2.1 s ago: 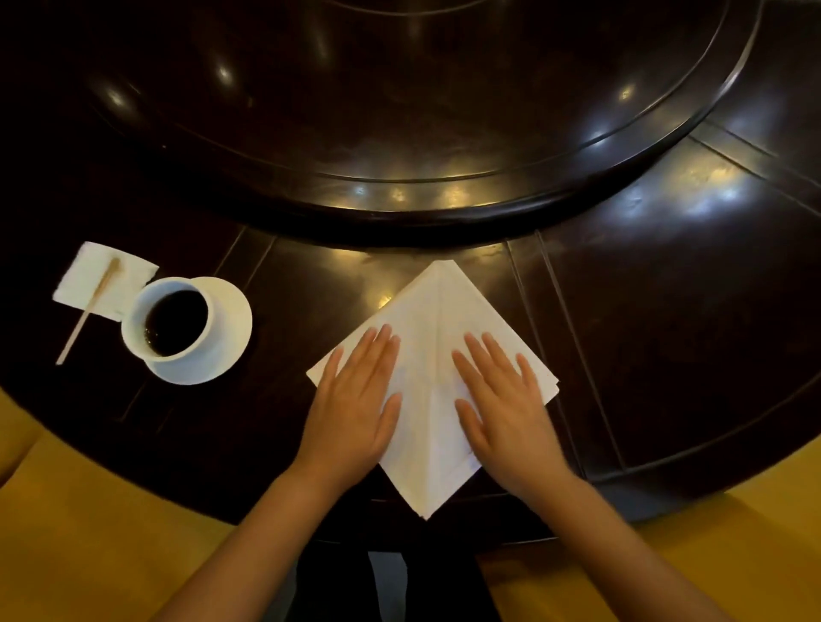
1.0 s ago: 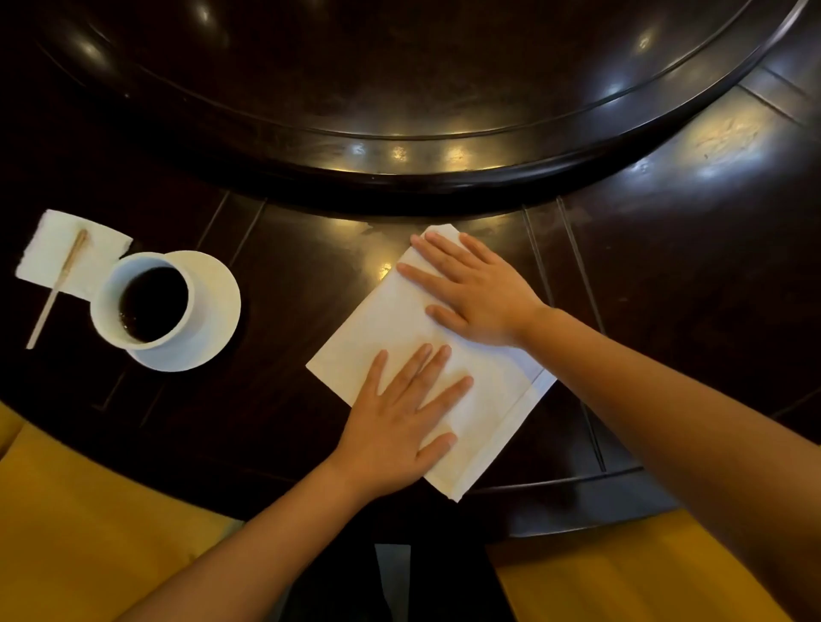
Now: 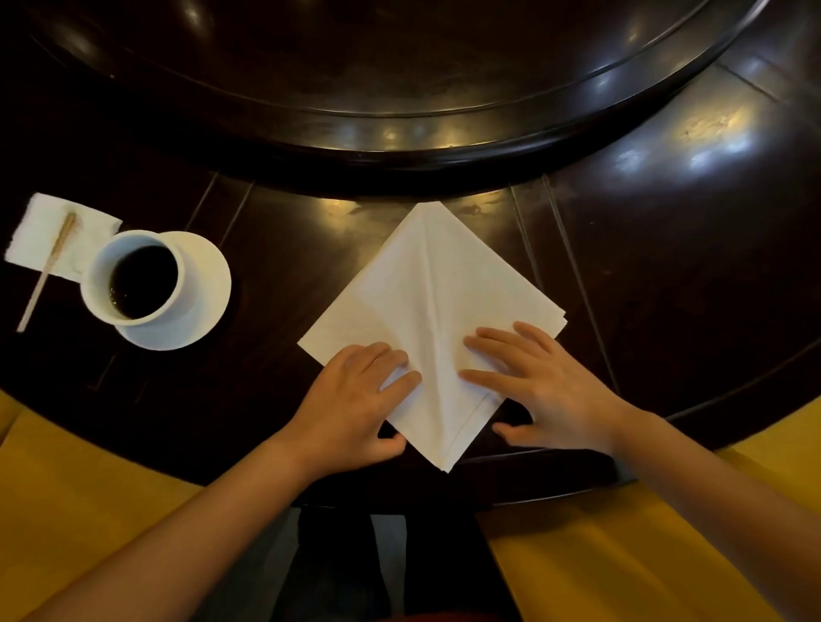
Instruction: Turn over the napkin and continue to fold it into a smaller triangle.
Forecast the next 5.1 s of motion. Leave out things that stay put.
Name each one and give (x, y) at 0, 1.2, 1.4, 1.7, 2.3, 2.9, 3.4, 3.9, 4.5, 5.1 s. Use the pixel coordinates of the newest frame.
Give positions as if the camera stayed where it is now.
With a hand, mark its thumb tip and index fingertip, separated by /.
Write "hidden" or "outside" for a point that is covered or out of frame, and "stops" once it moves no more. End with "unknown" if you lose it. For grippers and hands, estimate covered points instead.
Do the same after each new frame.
white cloth napkin: (434, 328) (428, 328) (435, 317) (434, 307) (434, 301) (435, 300) (439, 303) (429, 303) (422, 309) (431, 307)
left hand: (402, 426)/(410, 376) (356, 362)/(359, 353) (351, 328)/(351, 317) (368, 285)/(371, 276) (363, 290)/(363, 280) (441, 291)/(449, 246) (440, 292)/(450, 247) (404, 292)/(402, 243) (382, 433)/(374, 375) (433, 315)/(405, 257)
right hand: (491, 424)/(464, 372) (508, 366)/(500, 360) (509, 350)/(502, 347) (502, 315)/(502, 323) (491, 300)/(504, 300) (484, 299)/(499, 257) (517, 333)/(552, 294) (421, 291)/(426, 243) (413, 307)/(387, 264) (489, 265)/(495, 230)

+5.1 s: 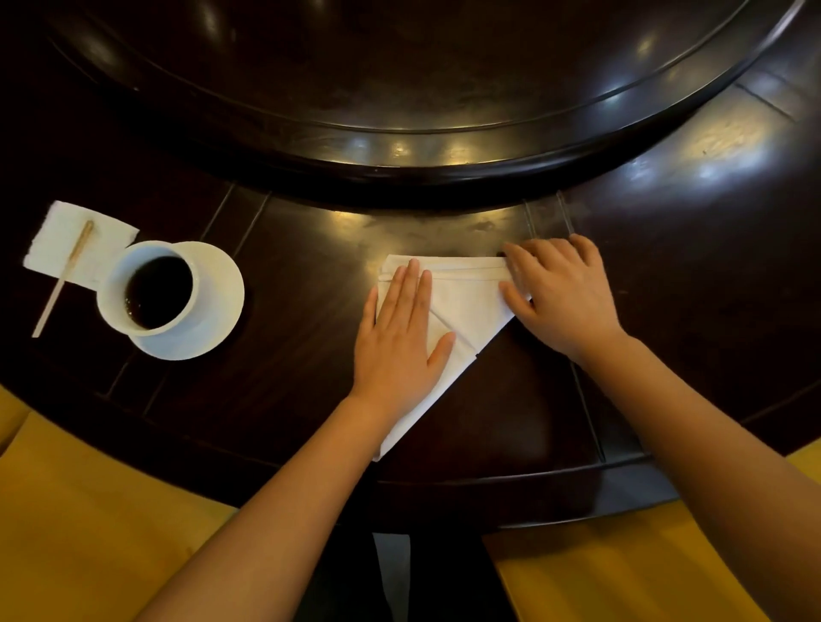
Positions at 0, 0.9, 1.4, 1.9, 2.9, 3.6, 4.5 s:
white cloth napkin: (443, 322) (443, 322) (408, 353) (401, 357) (404, 361) (399, 359) (366, 356)
left hand: (445, 330)/(419, 271) (387, 277)/(391, 256) (383, 246)/(383, 241) (377, 278)/(389, 251) (423, 339)/(412, 288) (388, 397)/(377, 342) (378, 415)/(357, 359)
right hand: (504, 282)/(510, 246) (521, 267)/(519, 254) (442, 364)/(435, 345) (370, 435)/(372, 429) (419, 382)/(417, 327) (402, 347)/(391, 297) (366, 359)/(347, 303)

